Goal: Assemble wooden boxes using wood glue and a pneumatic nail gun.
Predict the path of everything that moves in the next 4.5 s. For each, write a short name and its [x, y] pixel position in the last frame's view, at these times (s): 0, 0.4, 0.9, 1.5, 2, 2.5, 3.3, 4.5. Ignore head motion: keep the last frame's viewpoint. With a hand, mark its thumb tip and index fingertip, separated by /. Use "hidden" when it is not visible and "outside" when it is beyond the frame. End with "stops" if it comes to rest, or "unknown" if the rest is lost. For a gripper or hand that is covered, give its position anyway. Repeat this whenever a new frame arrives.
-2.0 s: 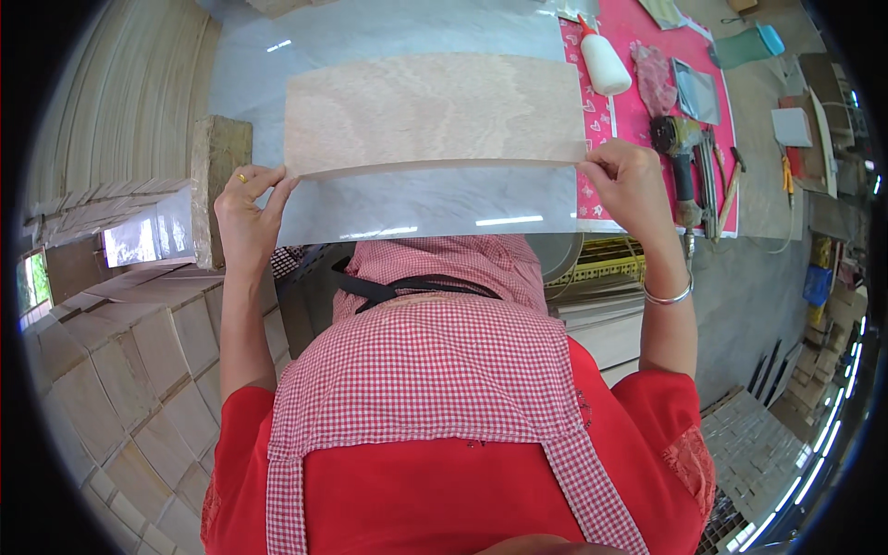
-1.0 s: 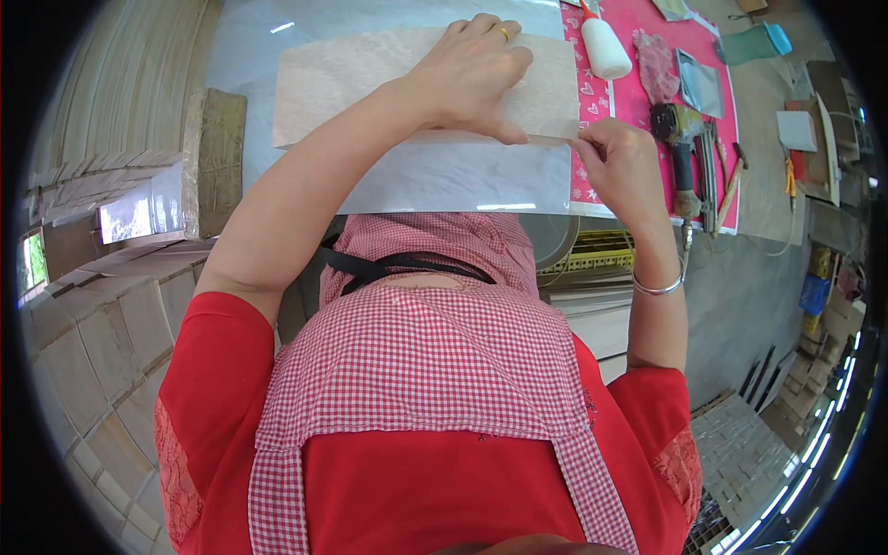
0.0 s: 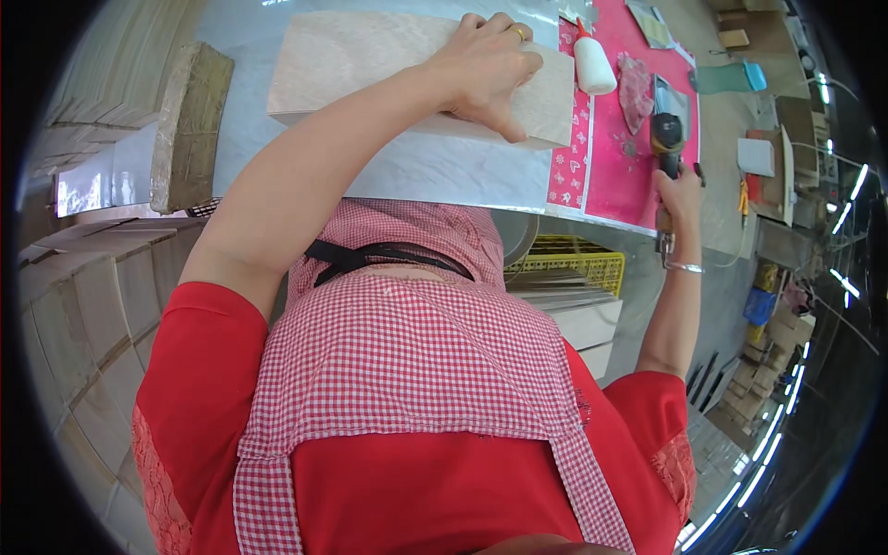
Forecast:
open wooden box with plywood bottom: [413, 75] [414, 69] [419, 72] [422, 78] [435, 77] [436, 76] [441, 47] [343, 72]
yellow pneumatic nail gun: [669, 155] [648, 187] [638, 183] [611, 166] [585, 151] [573, 150] [478, 112] [513, 151]
left hand: [507, 122]/[504, 77] [514, 128]/[522, 67] [517, 130]/[528, 71] [339, 113]/[337, 45] [373, 119]/[368, 50] [383, 116]/[373, 49] [382, 123]/[385, 45] [339, 243]/[241, 146]
right hand: [652, 169]/[668, 165] [633, 207]/[639, 210] [621, 204]/[630, 211] [604, 197]/[616, 202] [580, 190]/[595, 199] [565, 190]/[579, 201] [517, 179]/[538, 166] [528, 214]/[550, 165]

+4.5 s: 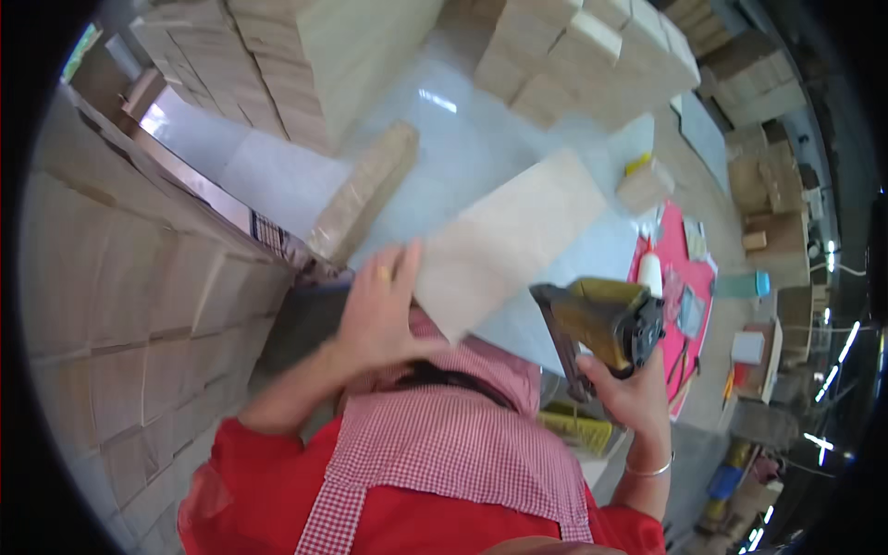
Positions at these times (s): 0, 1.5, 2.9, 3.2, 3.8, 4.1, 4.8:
open wooden box with plywood bottom: [502, 243] [553, 277] [568, 289] [569, 291] [571, 291] [570, 291] [595, 304]
yellow pneumatic nail gun: [605, 330] [646, 373] [677, 367] [669, 376] [664, 382] [664, 383] [652, 374]
left hand: [446, 343]/[416, 246] [531, 135]/[520, 125] [502, 274]/[508, 230] [562, 298]/[586, 256] [556, 305]/[586, 263] [534, 298]/[566, 253] [564, 326]/[580, 278]
right hand: [582, 359]/[596, 338] [622, 398]/[635, 383] [662, 379]/[663, 389] [653, 391]/[654, 395] [645, 397]/[645, 402] [646, 395]/[645, 402] [630, 391]/[634, 391]

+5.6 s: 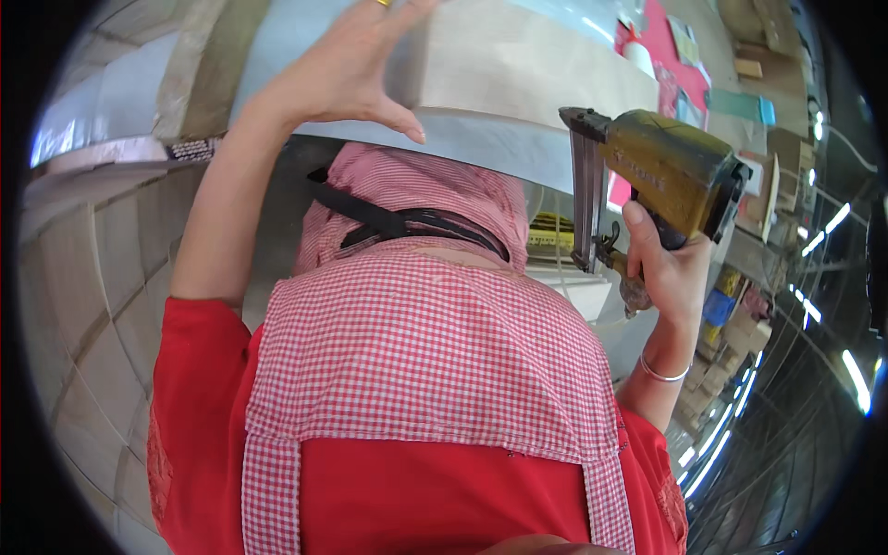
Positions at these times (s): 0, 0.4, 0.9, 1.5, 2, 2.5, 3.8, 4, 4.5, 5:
open wooden box with plywood bottom: [520, 69] [555, 58] [539, 55] [495, 41] [489, 46] [556, 71] [496, 3] outside hidden hidden
yellow pneumatic nail gun: [658, 180] [643, 157] [611, 146] [555, 33] [568, 23] [718, 166] hidden hidden hidden hidden
left hand: [425, 133]/outside [482, 120]/outside [472, 108]/[498, 2] [468, 123]/outside [432, 129]/outside [448, 124]/outside [450, 115]/[433, 100] [550, 125]/outside unknown
right hand: [630, 202]/[633, 197] [608, 200]/[615, 179] [583, 200]/[597, 180] [584, 109]/[595, 106] [582, 102]/[597, 101] [695, 179]/[704, 177] outside/[603, 7] outside/[630, 7] unknown

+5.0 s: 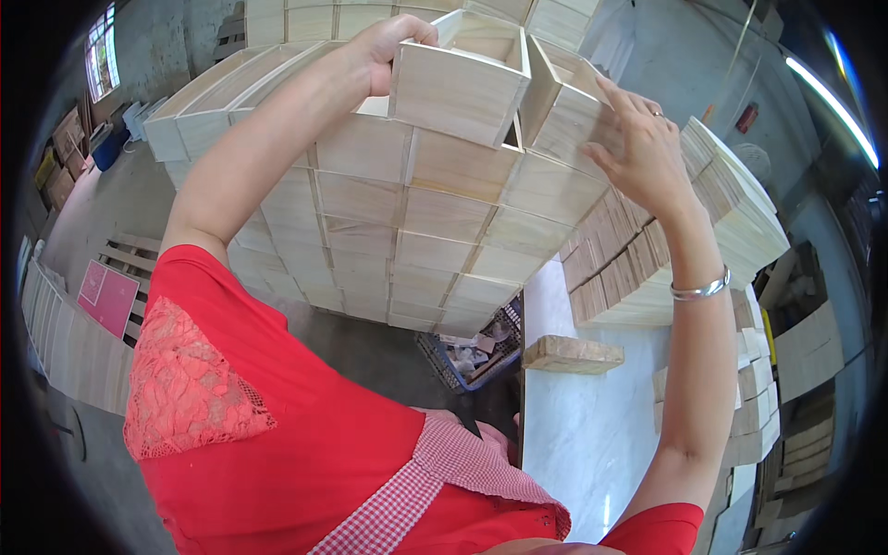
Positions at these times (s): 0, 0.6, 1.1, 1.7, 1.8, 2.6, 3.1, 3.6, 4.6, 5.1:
open wooden box with plywood bottom: [461, 78] [475, 90] hidden hidden hidden hidden hidden hidden hidden hidden
long wooden side plank: hidden hidden hidden hidden hidden [736, 169] [794, 283] [664, 392] [576, 400] [562, 401]
small wooden end panel: hidden hidden hidden [665, 516] [662, 513] outside [628, 552] [607, 549] [574, 539] [572, 532]
left hand: [434, 42]/[444, 52] [442, 34]/[446, 44] [338, 97]/[335, 80] [588, 406]/[577, 409] [606, 403]/[599, 400] [737, 183]/[715, 146] [771, 284]/[811, 251] [654, 390]/[683, 362] [525, 460]/[569, 466] [527, 467]/[573, 473]
right hand: [598, 137]/[605, 83] [589, 148]/[599, 105] [640, 290]/[687, 275] [663, 498]/[671, 518] [660, 497]/[665, 525] [639, 541]/outside [620, 530]/outside [597, 529]/outside [556, 535]/[600, 530] [563, 511]/[581, 529]

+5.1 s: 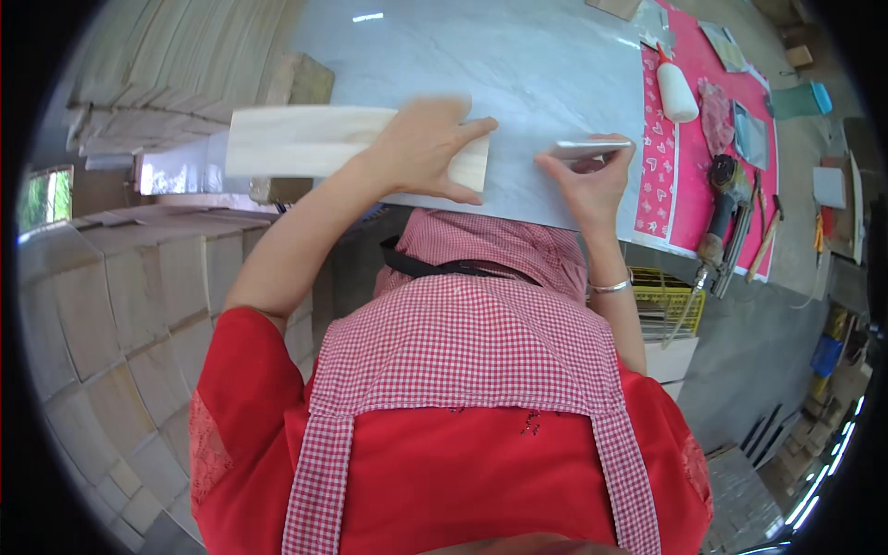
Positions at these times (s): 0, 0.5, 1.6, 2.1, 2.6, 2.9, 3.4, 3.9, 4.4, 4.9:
yellow pneumatic nail gun: [724, 203] [724, 203] [724, 203] [724, 203] [724, 203] [724, 203] [724, 203] [730, 194] [726, 166] [652, 154]
long wooden side plank: [361, 144] [386, 128] [395, 125] [401, 130] [401, 128] [397, 127] [397, 129] [386, 130] [382, 117] [387, 116]
small wooden end panel: [591, 150] [521, 142] [516, 135] [517, 136] [512, 136] [512, 135] [519, 133] hidden hidden hidden
left hand: [460, 195]/[488, 127] [493, 172]/[509, 86] [495, 172]/[513, 88] [497, 172]/[514, 89] [494, 170]/[507, 89] [493, 173]/[506, 90] [495, 171]/[510, 89] [513, 164]/[520, 87] [520, 162]/[524, 80] [521, 166]/[525, 84]
right hand: [549, 156]/[592, 133] [502, 159]/[531, 112] unknown

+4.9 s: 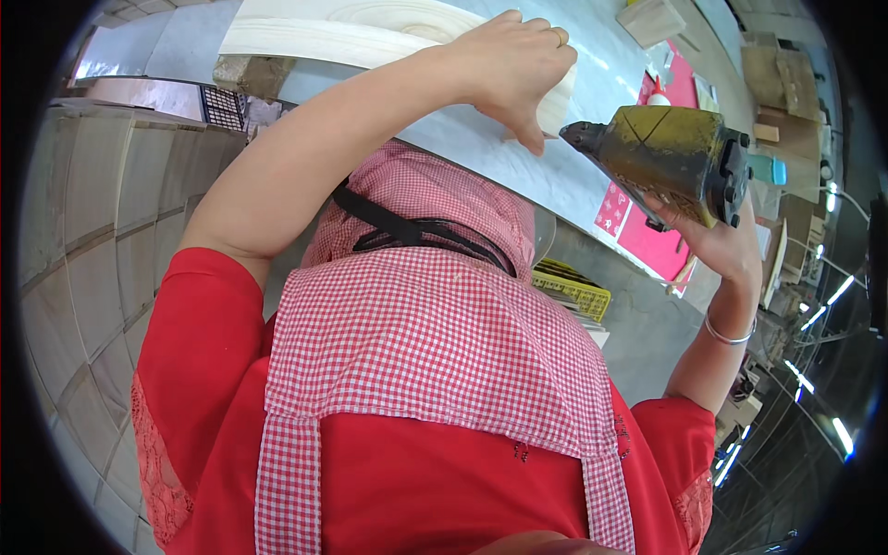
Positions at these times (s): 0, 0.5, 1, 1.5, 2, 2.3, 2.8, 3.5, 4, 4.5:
yellow pneumatic nail gun: [669, 166] [666, 158] [678, 101] [670, 86] [687, 198] [666, 207] [668, 200] [674, 218] stops
long wooden side plank: [402, 36] [401, 37] [401, 41] [399, 44] [418, 46] outside outside [451, 97] [463, 88] [492, 83]
small wooden end panel: hidden hidden hidden hidden [560, 58] outside hidden hidden hidden hidden
small wooden end panel: hidden hidden hidden hidden [667, 24] [667, 24] [667, 24] [662, 24] [632, 144] [598, 162]
left hand: [524, 134]/[558, 63] [528, 133]/[561, 63] [532, 135]/[538, 58] [529, 139]/[536, 60] [468, 36]/[445, 9] outside outside [413, 111]/[413, 108] [538, 178]/[555, 127] [557, 168]/[596, 105]
right hand: [655, 204]/[665, 167] [651, 198]/[663, 160] [663, 137]/[671, 105] [654, 129]/[666, 96] [668, 221]/[688, 203] [649, 228]/[674, 217] [671, 189]/[691, 189] [618, 14]/[667, 47] [589, 155]/[610, 157] [555, 163]/[583, 145]

